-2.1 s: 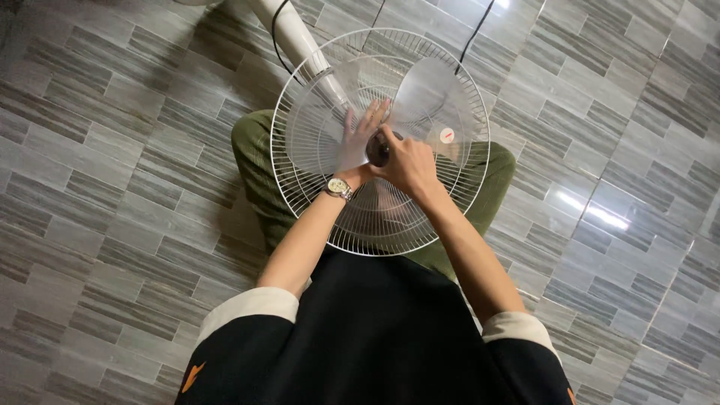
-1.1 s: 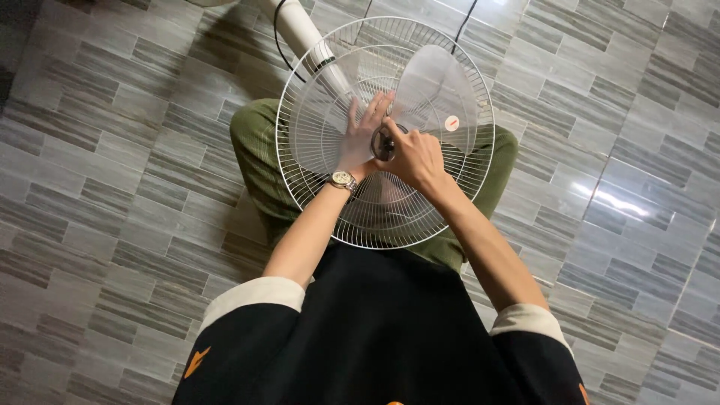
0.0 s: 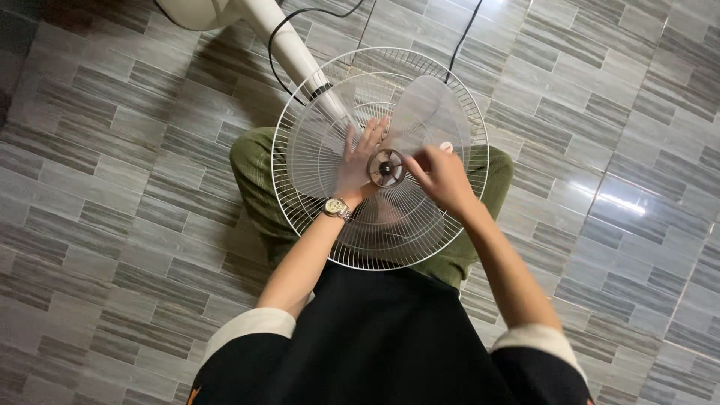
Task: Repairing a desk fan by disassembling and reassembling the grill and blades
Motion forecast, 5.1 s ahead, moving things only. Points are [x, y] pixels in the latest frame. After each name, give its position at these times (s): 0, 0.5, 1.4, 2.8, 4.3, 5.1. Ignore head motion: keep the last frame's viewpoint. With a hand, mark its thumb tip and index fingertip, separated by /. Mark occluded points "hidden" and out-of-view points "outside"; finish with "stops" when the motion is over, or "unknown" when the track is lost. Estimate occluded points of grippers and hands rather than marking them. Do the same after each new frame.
white desk fan with wire rear grille: [334, 110] [334, 113] [341, 132] [339, 144] [325, 131] [322, 132]
translucent three-blade fan propeller: [386, 169] [386, 171] [386, 183] [383, 199] stops
left hand: [388, 157]/[399, 129] [384, 161]/[393, 130] [376, 194]/[369, 181] [389, 210]/[380, 190] [382, 212]/[373, 198] [366, 223]/[356, 198]
right hand: [404, 165]/[415, 167] [406, 174]/[396, 177] [401, 190]/[399, 178] [364, 223]/[371, 174] [366, 215]/[365, 174] [420, 204]/[400, 200]

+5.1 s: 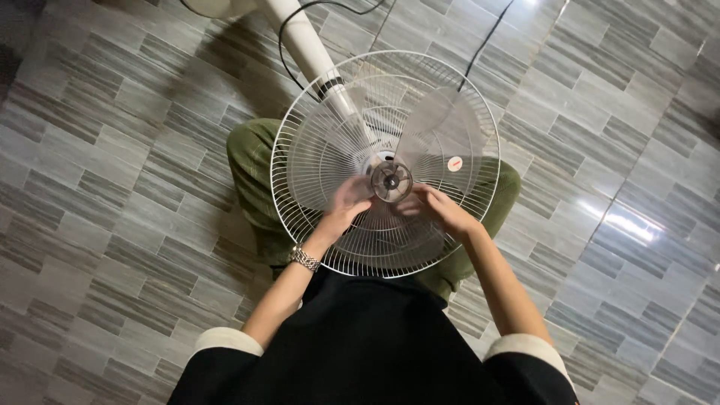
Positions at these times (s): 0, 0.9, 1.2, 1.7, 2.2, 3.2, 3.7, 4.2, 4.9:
white desk fan with wire rear grille: [342, 108] [348, 111] [351, 111] [354, 106] [351, 105] [355, 111] [361, 114] stops
left hand: [371, 203]/[366, 178] [388, 172]/[399, 145] [392, 168]/[404, 146] [393, 169]/[405, 140] [392, 161]/[407, 139] [384, 193]/[403, 152] [386, 181]/[407, 155] [398, 177]/[413, 154] [389, 183]/[404, 155]
right hand: [427, 191]/[407, 187] [396, 179]/[390, 195] [394, 190]/[389, 191] [421, 184]/[407, 165] [418, 180]/[401, 170] [418, 171]/[388, 164] [420, 168]/[390, 167] [420, 168]/[389, 171] [418, 168]/[384, 171]

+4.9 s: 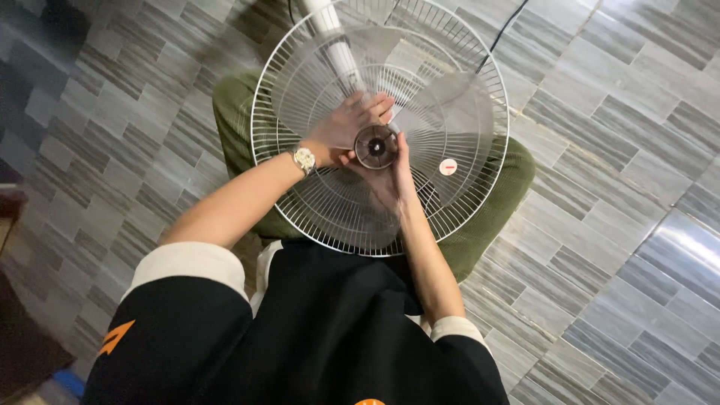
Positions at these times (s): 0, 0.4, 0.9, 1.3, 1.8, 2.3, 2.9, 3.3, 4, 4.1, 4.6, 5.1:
white desk fan with wire rear grille: [342, 61] [324, 69] [293, 70] [278, 55] [272, 55] [272, 61] [264, 57] [258, 57] [264, 58] [267, 57] [291, 56] [292, 51]
translucent three-blade fan propeller: [377, 146] [364, 156] [337, 153] [322, 143] [317, 139] [313, 142] [307, 140] [302, 143] [304, 146] [306, 144] [324, 143] [325, 140]
left hand: [376, 146]/[392, 114] [361, 151]/[379, 125] [327, 176]/[343, 127] [332, 146]/[341, 103] [319, 137]/[320, 94] [331, 159]/[329, 103] [305, 146]/[304, 102] [297, 148]/[295, 124] [308, 124]/[316, 102] [318, 117]/[327, 94] [330, 112]/[349, 94] [344, 119]/[358, 97]
right hand: [403, 130]/[369, 131] [391, 141]/[363, 137] [354, 156]/[350, 152] [305, 181]/[313, 123] [298, 157]/[317, 109] [298, 162]/[305, 114] [330, 167]/[292, 129] [318, 165]/[301, 114] [305, 165]/[303, 122] [303, 164]/[302, 120] [317, 156]/[320, 122] [307, 156]/[318, 113]

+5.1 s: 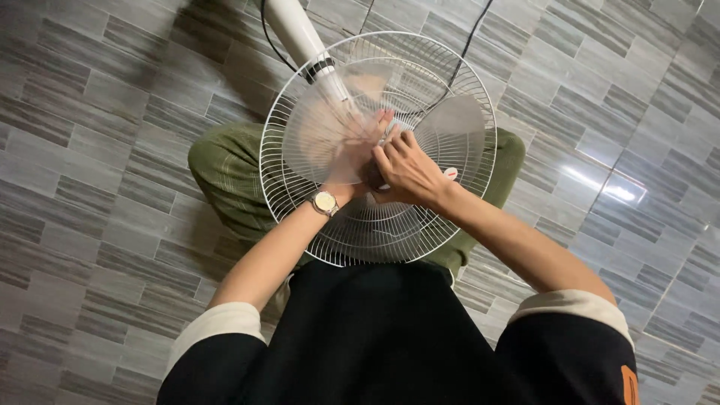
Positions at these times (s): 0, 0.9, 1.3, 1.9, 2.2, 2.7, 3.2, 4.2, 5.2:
white desk fan with wire rear grille: [334, 91] [332, 91] [329, 87] [322, 101] [323, 102] [307, 106] [320, 98] [335, 102] [338, 100]
translucent three-blade fan propeller: [380, 172] [380, 174] [378, 171] [372, 174] [371, 178] [361, 185] [371, 169] [375, 181] [375, 185]
left hand: [386, 147]/[400, 124] [384, 139]/[385, 113] [370, 137]/[390, 117] [379, 165]/[384, 130] [380, 167]/[388, 135] [373, 175]/[385, 147] [377, 167]/[389, 138] [391, 160]/[406, 141] [388, 162]/[405, 137]
right hand: [371, 192]/[383, 150] [375, 188]/[379, 152] [377, 180]/[375, 158] [369, 192]/[369, 148] [374, 191]/[369, 150] [358, 199]/[359, 166] [369, 185]/[369, 130] [376, 188]/[380, 158] [376, 199]/[380, 172]

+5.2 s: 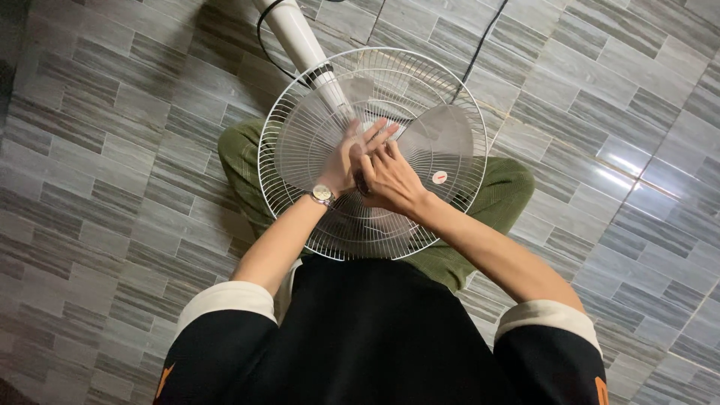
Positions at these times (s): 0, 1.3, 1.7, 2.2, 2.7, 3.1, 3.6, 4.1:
white desk fan with wire rear grille: [333, 97] [337, 92] [331, 101] [323, 111] [326, 111] stops
left hand: [383, 155]/[398, 131] [383, 152]/[396, 127] [380, 163]/[396, 136] [374, 170]/[384, 144] [376, 170]/[391, 143] [379, 156]/[395, 142] [378, 164]/[391, 143] [379, 168]/[390, 145]
right hand: [369, 191]/[371, 165] [363, 192]/[373, 161] [361, 198]/[365, 149] [358, 186]/[342, 135] [355, 202]/[344, 140] [351, 191]/[342, 138] [346, 188]/[339, 139] [343, 194]/[340, 138]

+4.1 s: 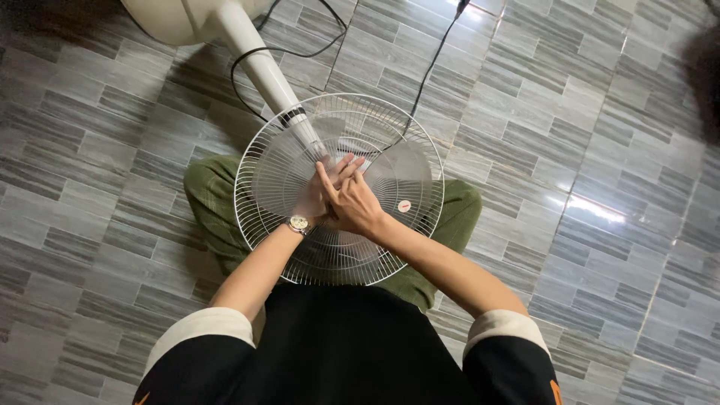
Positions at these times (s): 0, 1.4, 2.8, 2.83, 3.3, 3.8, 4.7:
left hand: [357, 188]/[366, 165] [352, 190]/[359, 170] [349, 189]/[356, 169] [351, 189]/[357, 168] [346, 184]/[355, 165] [351, 189]/[356, 165] [341, 188]/[350, 163]
right hand: [325, 215]/[320, 161] [338, 211]/[316, 177] [339, 221]/[313, 177] [340, 222]/[314, 177] [334, 222]/[316, 177] [336, 207]/[333, 187] [344, 214]/[336, 188]

